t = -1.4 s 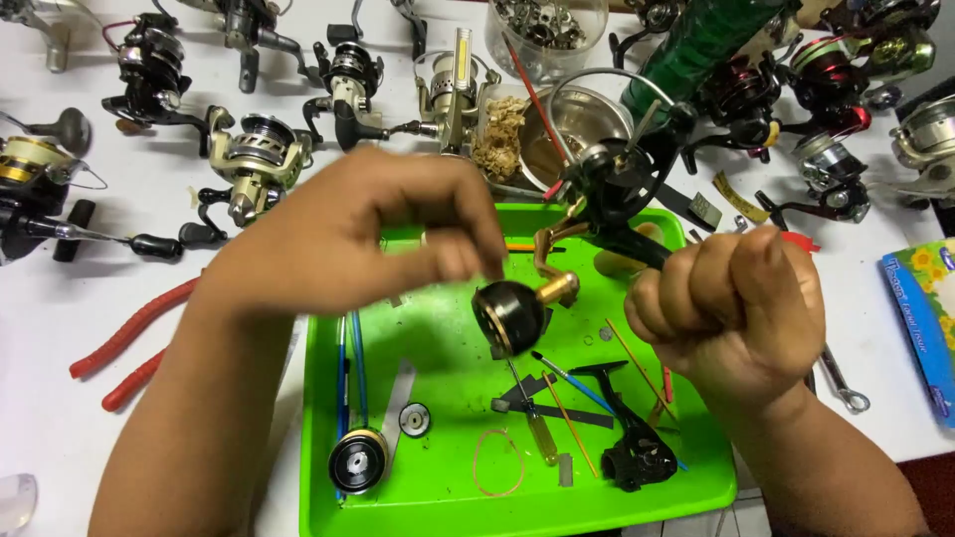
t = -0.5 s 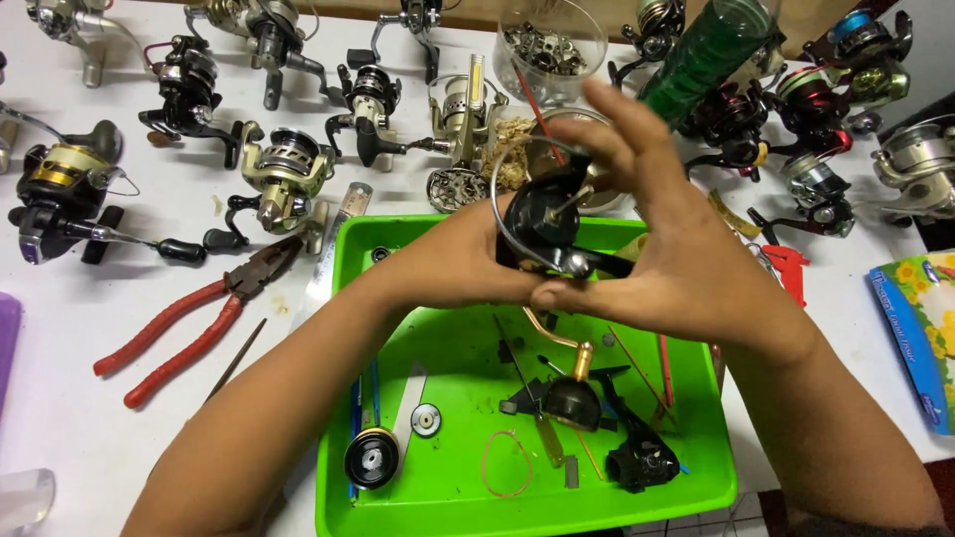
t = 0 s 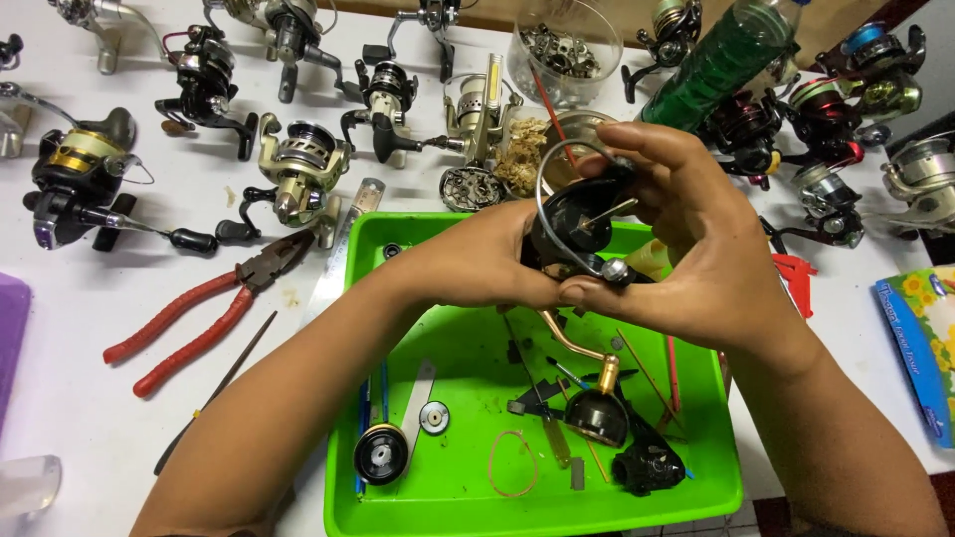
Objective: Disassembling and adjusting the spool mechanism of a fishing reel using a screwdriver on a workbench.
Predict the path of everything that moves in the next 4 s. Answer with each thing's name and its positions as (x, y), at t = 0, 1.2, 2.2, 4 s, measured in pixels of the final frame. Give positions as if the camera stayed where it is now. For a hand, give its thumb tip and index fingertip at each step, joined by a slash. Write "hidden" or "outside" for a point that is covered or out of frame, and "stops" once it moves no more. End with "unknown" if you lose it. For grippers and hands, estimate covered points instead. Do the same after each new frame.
black reel body with gold crank handle: (552, 257) (548, 248) (508, 216) (361, 188)
black reel rotor with wire bail: (582, 221) (650, 197) (742, 235) (728, 390)
left hand: (563, 296)/(562, 261) (580, 281)/(570, 267) (543, 238)/(541, 236) (399, 195)/(406, 203)
right hand: (572, 291)/(605, 137) (657, 246)/(667, 164) (828, 197)/(695, 211) (772, 407)/(736, 376)

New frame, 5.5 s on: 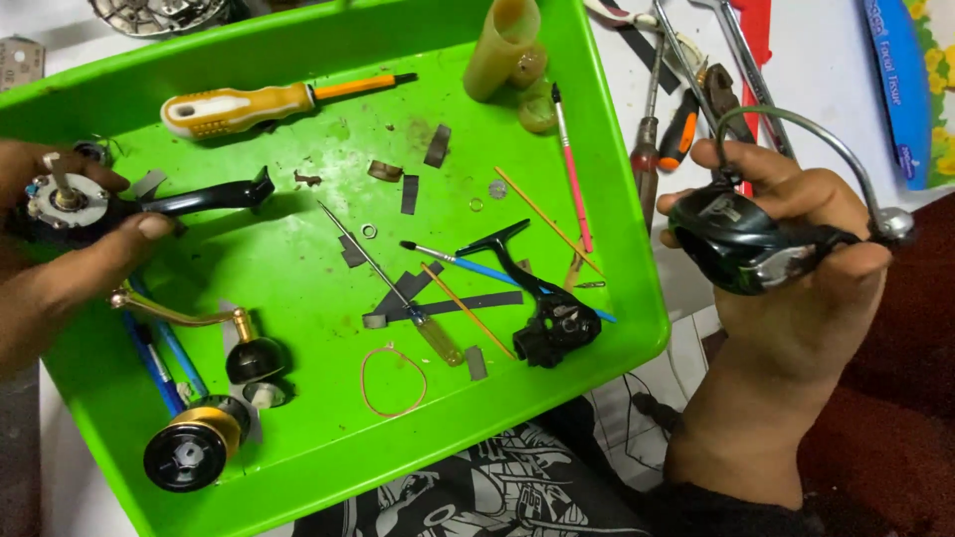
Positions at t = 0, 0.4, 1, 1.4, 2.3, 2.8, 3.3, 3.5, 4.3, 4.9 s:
black reel rotor with wire bail: (746, 239) (731, 238) (716, 236) (699, 227) (651, 249) (625, 235) (561, 283) (534, 312) (520, 334) (505, 351)
bare black reel housing with foot: (555, 321) (555, 321) (555, 321) (566, 321) (399, 288) (378, 275) (359, 253) (352, 220) (342, 199) (333, 217)
left hand: (153, 225)/(100, 184) (160, 222)/(81, 145) (472, 420)/(445, 340) (552, 374)/(532, 325) (364, 354)/(351, 325) (333, 336)/(322, 304) (310, 319)/(307, 276) (311, 288)/(297, 237) (295, 266)/(294, 208) (302, 276)/(317, 225)
right hand: (870, 258)/(763, 218) (832, 257)/(734, 214) (813, 232)/(710, 196) (780, 223)/(687, 194) (738, 237)/(656, 218) (709, 223)/(639, 208) (576, 328)/(580, 271) (540, 382)/(550, 305) (559, 447)/(529, 335) (353, 214)/(351, 213)

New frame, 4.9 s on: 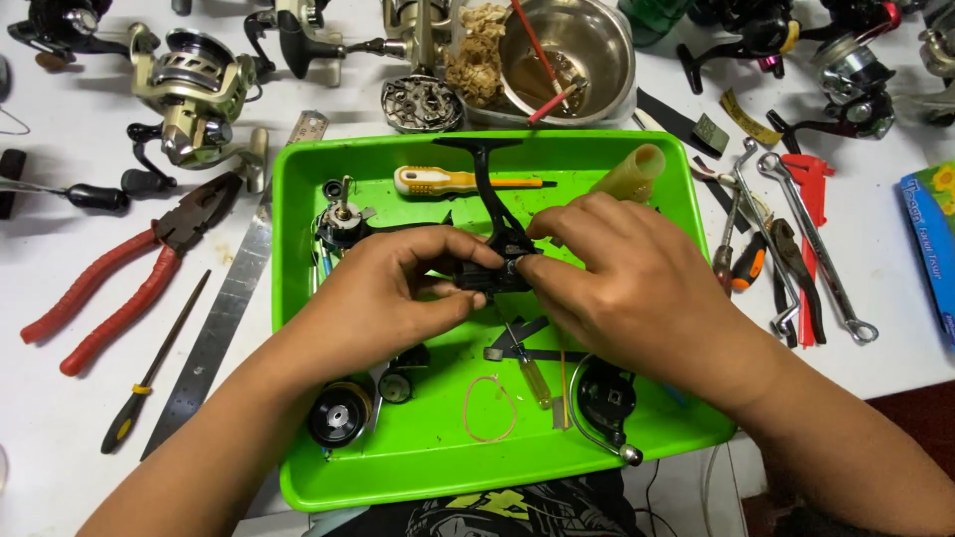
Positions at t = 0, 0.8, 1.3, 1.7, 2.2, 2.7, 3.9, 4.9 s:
bare black reel housing with foot: (504, 265) (506, 264) (506, 271) (501, 248) (498, 244) (492, 234) (491, 228) (499, 246)
screwdriver with clear yellowish handle: (522, 354) (522, 354) (522, 354) (522, 354) (522, 354) (529, 365) (836, 270) (693, 207)
left hand: (478, 299)/(498, 267) (474, 295)/(497, 263) (473, 302)/(499, 272) (466, 282)/(481, 249) (471, 278)/(471, 251) (469, 271)/(468, 247) (464, 269)/(458, 233) (475, 282)/(476, 243)
right hand: (534, 264)/(537, 261) (563, 282)/(556, 254) (530, 287)/(546, 271) (595, 281)/(614, 270) (624, 287)/(666, 294) (502, 320)/(510, 303) (728, 220)/(721, 188) (574, 236)/(593, 225)

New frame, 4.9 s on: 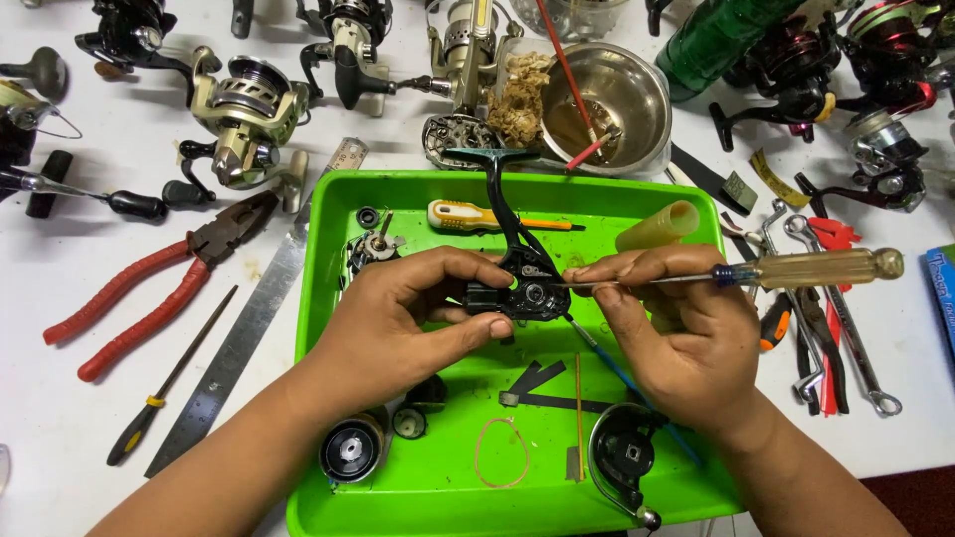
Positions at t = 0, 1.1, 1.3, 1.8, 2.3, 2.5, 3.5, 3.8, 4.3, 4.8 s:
bare black reel housing with foot: (530, 292) (533, 293) (531, 293) (532, 295) (531, 295) (530, 294) (524, 308) (525, 320) stops
screwdriver with clear yellowish handle: (731, 274) (728, 248) (718, 268) (724, 244) (707, 279) (710, 241) (672, 264) (651, 246) (666, 244) (638, 230)
left hand: (502, 325)/(505, 286) (505, 327)/(504, 291) (505, 327)/(507, 291) (505, 329)/(506, 290) (505, 329)/(507, 290) (503, 329)/(507, 290) (504, 332)/(514, 286) (503, 337)/(528, 289) (504, 337)/(529, 275) (505, 345)/(534, 282)
right hand: (606, 289)/(627, 282) (605, 280)/(626, 269) (603, 290)/(618, 285) (607, 278)/(627, 268) (594, 297)/(611, 289) (603, 276)/(623, 267) (581, 301)/(587, 290) (574, 301)/(578, 280) (583, 300)/(595, 284) (582, 303)/(579, 282)

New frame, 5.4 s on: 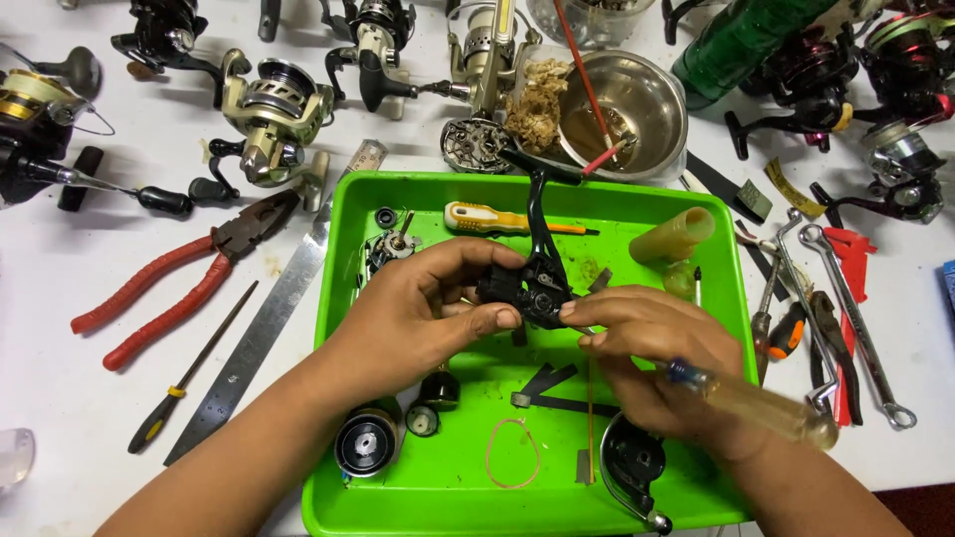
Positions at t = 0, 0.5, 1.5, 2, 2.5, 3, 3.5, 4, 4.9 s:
screwdriver with clear yellowish handle: (686, 374) (639, 436) (689, 409) (736, 410) (738, 306) (753, 256) (724, 279) (773, 267) (709, 287)
right hand: (590, 345)/(601, 345) (583, 384)/(572, 360) (587, 352)/(602, 361) (612, 345)/(632, 352) (613, 304)/(642, 298) (637, 281)/(659, 274) (608, 295)/(630, 289) (650, 285)/(675, 283) (604, 299)/(625, 294)

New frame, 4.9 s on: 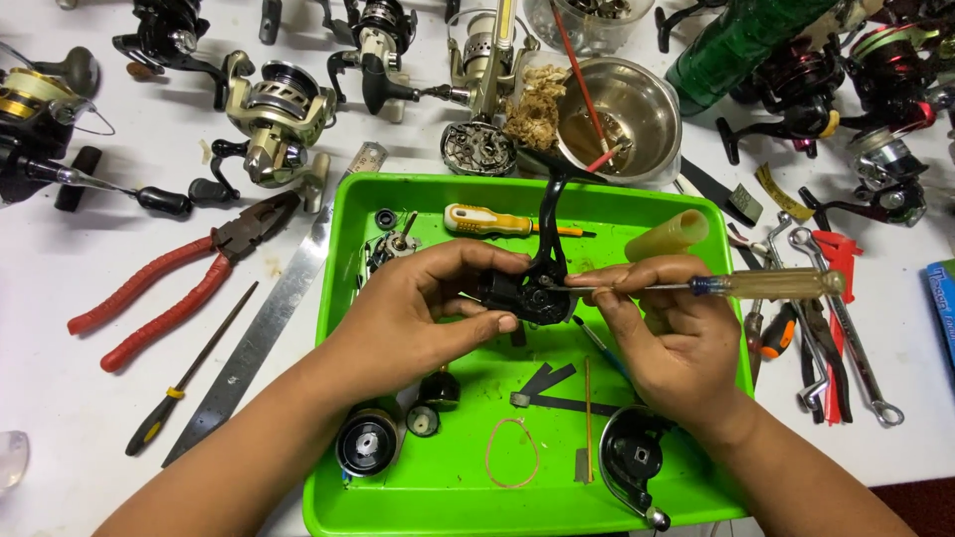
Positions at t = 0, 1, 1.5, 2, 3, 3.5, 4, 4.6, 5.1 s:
bare black reel housing with foot: (537, 295) (528, 335) (526, 337) (529, 340) (533, 347) (531, 324) (532, 298) (531, 287) (531, 283)
screwdriver with clear yellowish handle: (707, 285) (617, 230) (605, 227) (601, 230) (592, 234) (679, 261) (709, 269) (726, 254) (729, 283)
left hand: (514, 322)/(522, 269) (507, 320)/(538, 269) (504, 318)/(531, 263) (506, 326)/(532, 264) (509, 337)/(537, 269) (507, 315)/(536, 269) (503, 305)/(510, 271) (516, 330)/(497, 284) (518, 331)/(518, 277)
right hand: (605, 296)/(626, 291) (566, 303)/(561, 254) (558, 300)/(553, 253) (556, 304)/(558, 270) (553, 305)/(552, 272) (589, 312)/(605, 277) (609, 303)/(636, 281) (623, 280)/(654, 267) (621, 293)/(655, 285)

